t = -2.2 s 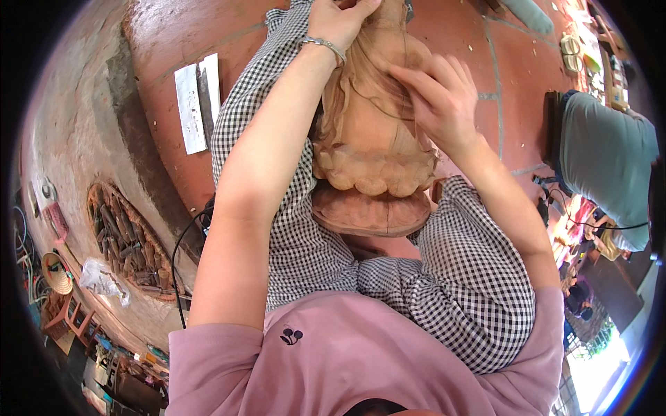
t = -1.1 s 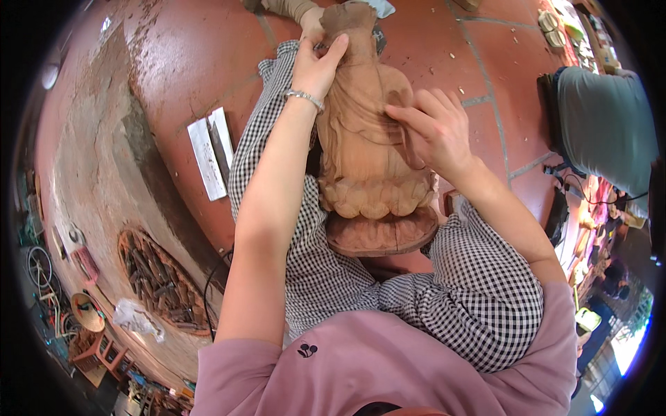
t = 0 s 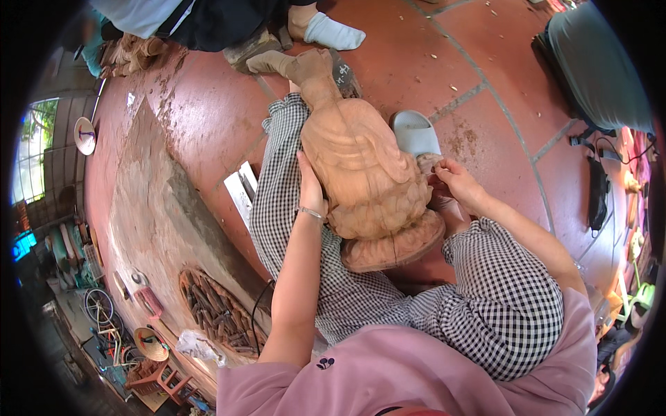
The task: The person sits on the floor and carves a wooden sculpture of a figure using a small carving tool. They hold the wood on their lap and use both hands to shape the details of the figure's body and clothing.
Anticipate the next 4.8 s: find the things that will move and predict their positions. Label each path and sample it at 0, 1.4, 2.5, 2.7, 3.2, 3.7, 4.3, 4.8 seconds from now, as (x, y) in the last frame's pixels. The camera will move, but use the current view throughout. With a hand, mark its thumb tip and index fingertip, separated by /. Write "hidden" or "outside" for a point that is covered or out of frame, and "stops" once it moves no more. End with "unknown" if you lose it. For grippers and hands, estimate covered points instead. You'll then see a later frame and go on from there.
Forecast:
carved wooden figure statue: (364, 172) (380, 162) (384, 171) (381, 173) (367, 170) (370, 166) (364, 168) (370, 164)
left hand: (297, 149)/(321, 149) (328, 154)/(342, 184) (333, 162)/(329, 188) (335, 166)/(328, 191) (366, 175)/(343, 181) (355, 146)/(351, 160) (342, 126)/(342, 149) (337, 117)/(340, 139)
right hand: (435, 169)/(431, 171) (431, 163)/(425, 162) (428, 155)/(422, 155) (421, 158)/(416, 157) (427, 126)/(423, 126) (378, 169)/(367, 167) (360, 172)/(345, 172) (377, 174)/(363, 173)

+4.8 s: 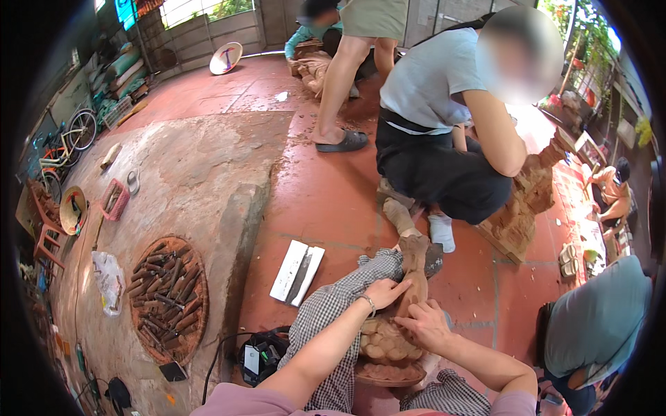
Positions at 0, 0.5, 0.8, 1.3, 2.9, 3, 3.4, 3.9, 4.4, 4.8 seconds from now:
small brown carving/sanding tool: hidden hidden (405, 319) (404, 318) (390, 319) (391, 319) (398, 320) (396, 321) hidden hidden
right hand: (409, 329)/(403, 323) (396, 325)/(389, 316) (420, 329)/(414, 321) (422, 327)/(410, 317) (410, 331)/(401, 321) (410, 330)/(402, 321) (416, 328)/(405, 317) (418, 328)/(409, 320) (401, 326)/(398, 320) (396, 323)/(395, 317)

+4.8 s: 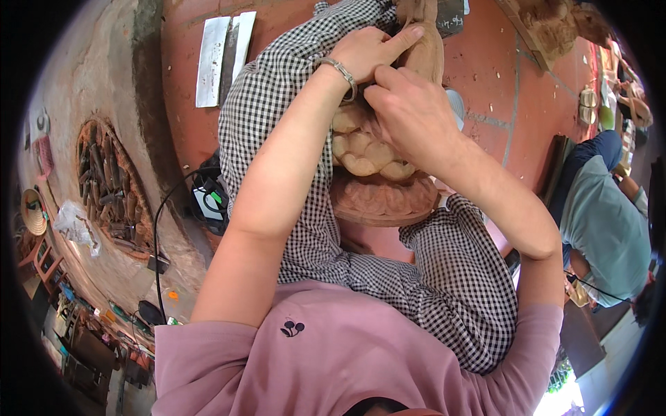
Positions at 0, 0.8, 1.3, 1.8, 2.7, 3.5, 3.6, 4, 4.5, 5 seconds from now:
carved wooden figure statue: (393, 125) (394, 123) (392, 125) (394, 122) (393, 116) (386, 112) (389, 110) (387, 111) (385, 108) (387, 104)
small brown carving/sanding tool: hidden (395, 128) (366, 121) (391, 123) (395, 121) (405, 106) (407, 106) (415, 94) (412, 93) (409, 92)
left hand: (424, 36)/(387, 64) (422, 37)/(391, 61) (419, 36)/(388, 62) (421, 39)/(383, 61) (386, 122)/(390, 110) (399, 106)/(394, 105) (399, 108)/(393, 106) (408, 99)/(401, 101) (396, 101)/(397, 96) (406, 90)/(399, 87)
right hand: (386, 115)/(383, 105) (424, 139)/(408, 122) (405, 132)/(383, 119) (425, 133)/(410, 118) (432, 106)/(430, 102) (427, 107)/(425, 103) (428, 108)/(425, 104) (429, 110)/(425, 106) (427, 111)/(422, 106) (421, 108)/(417, 105)

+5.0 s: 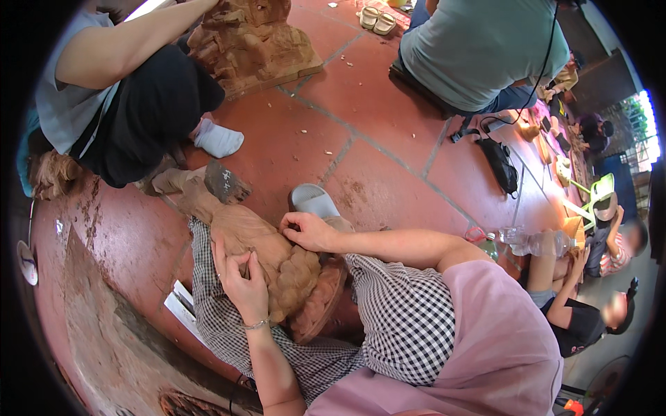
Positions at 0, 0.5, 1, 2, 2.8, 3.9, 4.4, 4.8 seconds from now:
small brown carving/sanding tool: (252, 252) (243, 246) (222, 235) (236, 243) (242, 240) (250, 265) stops
left hand: (250, 253)/(244, 258) (242, 245)/(237, 252) (226, 238)/(222, 246) (236, 244)/(232, 250) (242, 248)/(237, 252) (248, 272)/(239, 276) (251, 269)/(242, 280) (248, 262)/(240, 274)

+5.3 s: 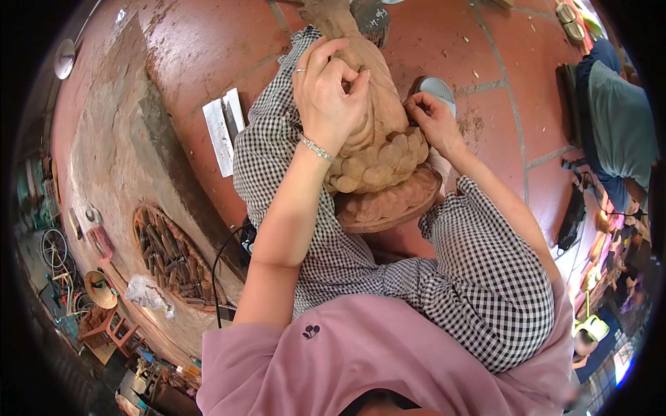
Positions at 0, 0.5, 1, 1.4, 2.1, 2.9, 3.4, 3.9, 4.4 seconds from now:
small brown carving/sanding tool: (364, 71) (362, 76) (357, 78) (345, 65) (373, 102) (364, 92) (359, 87) (370, 76) (374, 81)
left hand: (362, 78)/(345, 88) (360, 83)/(346, 93) (355, 78)/(339, 89) (342, 71)/(337, 74) (369, 99)/(378, 92) (350, 88)/(365, 89) (342, 85)/(342, 106) (351, 63)/(344, 39) (352, 64)/(348, 41)
right hand: (408, 105)/(407, 105) (408, 107)/(406, 107) (408, 108)/(407, 109) (405, 100)/(401, 87) (385, 128)/(377, 110) (368, 117)/(372, 104) (364, 96)/(370, 89) (376, 95)/(368, 76) (379, 96)/(370, 78)

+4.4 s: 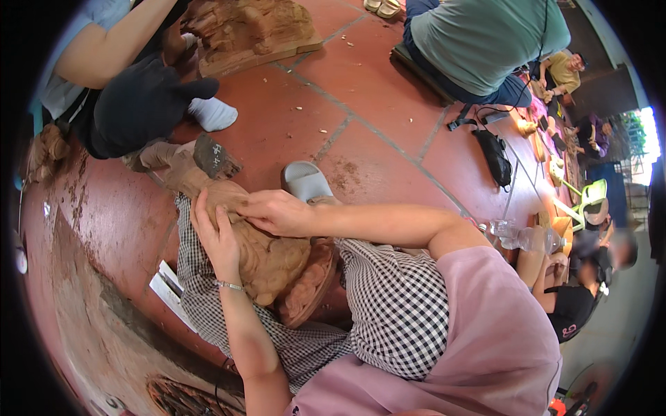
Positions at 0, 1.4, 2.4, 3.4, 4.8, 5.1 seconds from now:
small brown carving/sanding tool: (237, 212) (239, 207) (253, 198) (255, 210) (241, 210) (273, 204)
right hand: (248, 220)/(233, 212) (250, 214)/(239, 207) (266, 208)/(259, 202) (266, 217)/(260, 211) (264, 213)/(243, 208) (291, 203)/(268, 201)

